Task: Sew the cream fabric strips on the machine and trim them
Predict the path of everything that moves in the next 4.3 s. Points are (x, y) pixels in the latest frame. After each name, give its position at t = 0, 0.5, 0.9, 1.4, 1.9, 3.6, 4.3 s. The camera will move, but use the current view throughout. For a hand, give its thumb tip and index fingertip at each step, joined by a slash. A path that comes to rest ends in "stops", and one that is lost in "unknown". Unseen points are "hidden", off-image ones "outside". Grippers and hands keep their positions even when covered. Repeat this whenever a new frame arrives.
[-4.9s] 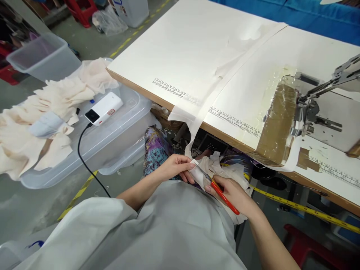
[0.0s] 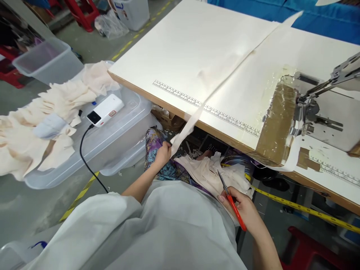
red and yellow handled scissors: (229, 197) (226, 192) (218, 187) (217, 186) (214, 186) (269, 221) (215, 180)
long cream fabric strip: (211, 96) (216, 98) (214, 101) (214, 101) (215, 101) (230, 105) (232, 111)
left hand: (176, 146)/(176, 145) (201, 172)/(195, 173) (202, 169)/(197, 174) (200, 166)/(195, 172) (200, 166)/(195, 172) (192, 158)/(191, 164) (196, 163)/(192, 167)
right hand: (218, 196)/(226, 201) (215, 194)/(226, 200) (207, 192)/(221, 194) (205, 189)/(222, 192) (204, 185)/(221, 191) (249, 213)/(247, 222) (205, 186)/(221, 188)

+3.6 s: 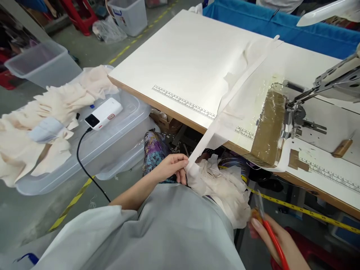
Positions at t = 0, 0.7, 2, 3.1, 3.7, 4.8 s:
red and yellow handled scissors: (264, 221) (213, 182) (209, 178) (227, 194) (229, 193) (215, 188)
long cream fabric strip: (226, 111) (228, 117) (226, 116) (232, 114) (217, 104) (220, 105)
left hand: (192, 161)/(189, 167) (195, 165)/(191, 170) (195, 166)/(190, 172) (213, 140)/(210, 142) (194, 176)/(197, 176) (202, 167)/(196, 173)
right hand: (246, 214)/(244, 223) (204, 188)/(219, 190) (202, 179)/(216, 183) (216, 193)/(225, 200) (215, 193)/(224, 199) (205, 190)/(219, 195)

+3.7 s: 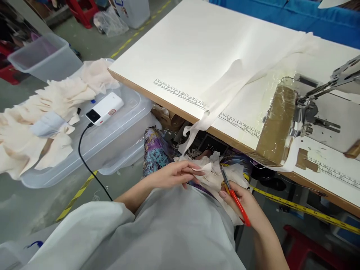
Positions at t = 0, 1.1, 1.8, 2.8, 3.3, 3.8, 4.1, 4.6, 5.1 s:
red and yellow handled scissors: (231, 192) (217, 187) (215, 185) (289, 215) (287, 227) (285, 236) (227, 190) (218, 185) (221, 188)
long cream fabric strip: (222, 99) (225, 99) (227, 100) (231, 89) (231, 105) (229, 109) (228, 108) (230, 115) (229, 114)
left hand: (195, 174)/(199, 173) (204, 165)/(197, 171) (204, 166)/(196, 172) (214, 110)/(216, 110) (202, 131)/(194, 132) (191, 157)/(186, 159) (192, 157)/(188, 161) (184, 155)/(186, 156) (182, 150)/(178, 154)
right hand: (217, 192)/(225, 197) (207, 188)/(221, 193) (205, 184)/(221, 190) (260, 200)/(258, 203) unknown

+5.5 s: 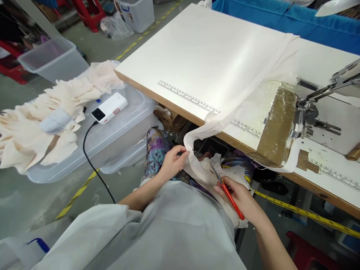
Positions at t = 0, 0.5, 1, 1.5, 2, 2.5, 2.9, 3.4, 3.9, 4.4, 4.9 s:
red and yellow handled scissors: (225, 188) (222, 186) (215, 180) (209, 178) (209, 178) (207, 177) (208, 178) (221, 188) (233, 196) (225, 197) (220, 190)
long cream fabric strip: (232, 114) (231, 114) (228, 117) (228, 118) (230, 119) (230, 117) (232, 117) (233, 113) (211, 103) (221, 100) (218, 103)
left hand: (193, 152)/(187, 155) (198, 162)/(194, 164) (191, 166)/(188, 171) (189, 165)/(187, 170) (190, 165)/(188, 171) (191, 166)/(188, 172) (193, 166)/(191, 171) (196, 144)/(196, 144) (193, 167)/(197, 167) (210, 176)/(203, 179) (207, 169)/(200, 174)
right hand: (213, 187)/(226, 193) (211, 186)/(224, 191) (206, 185)/(220, 186) (201, 178)/(215, 181) (202, 178)/(215, 183) (200, 177)/(211, 181) (201, 176)/(213, 182) (209, 186)/(221, 192) (218, 194)/(225, 199) (213, 199)/(226, 204) (209, 193)/(224, 199)

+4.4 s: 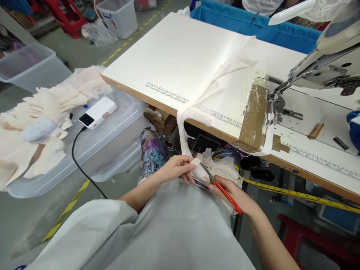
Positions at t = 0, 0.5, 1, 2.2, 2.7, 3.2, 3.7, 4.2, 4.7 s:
red and yellow handled scissors: (217, 184) (212, 179) (213, 181) (227, 187) (221, 183) (217, 180) (212, 177) (211, 175) (206, 173)
long cream fabric strip: (204, 96) (202, 99) (203, 101) (212, 84) (205, 104) (218, 111) (220, 112) (219, 114) (219, 115)
left hand: (201, 165)/(195, 170) (198, 160)/(193, 166) (198, 161)/(192, 167) (213, 82)/(207, 80) (209, 88)/(205, 97) (195, 159)/(191, 160) (194, 160)/(189, 165) stops
right hand: (206, 187)/(219, 192) (202, 184)/(217, 187) (202, 182)/(219, 187) (213, 182)/(218, 186) unknown

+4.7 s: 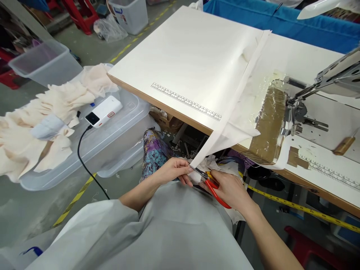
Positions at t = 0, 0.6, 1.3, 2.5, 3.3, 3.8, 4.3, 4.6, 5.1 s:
red and yellow handled scissors: (210, 181) (224, 193) (224, 189) (219, 189) (231, 190) outside (265, 219) (227, 200) (218, 189)
long cream fabric strip: (228, 121) (230, 121) (227, 113) (228, 113) (236, 105) (227, 111) (236, 119) (238, 122) (239, 123)
left hand: (197, 169)/(191, 175) (195, 144)/(195, 147) (204, 173)/(199, 175) (206, 169)/(199, 175) (227, 130)/(220, 129) (227, 112)/(224, 119) (200, 168)/(194, 171) (203, 171)/(197, 174) (203, 169)/(197, 173)
right hand: (203, 181)/(216, 186) (211, 191)/(227, 198) (213, 191)/(224, 197) (207, 189)/(226, 195) (213, 184)/(222, 189) (353, 244)/(331, 242) unknown

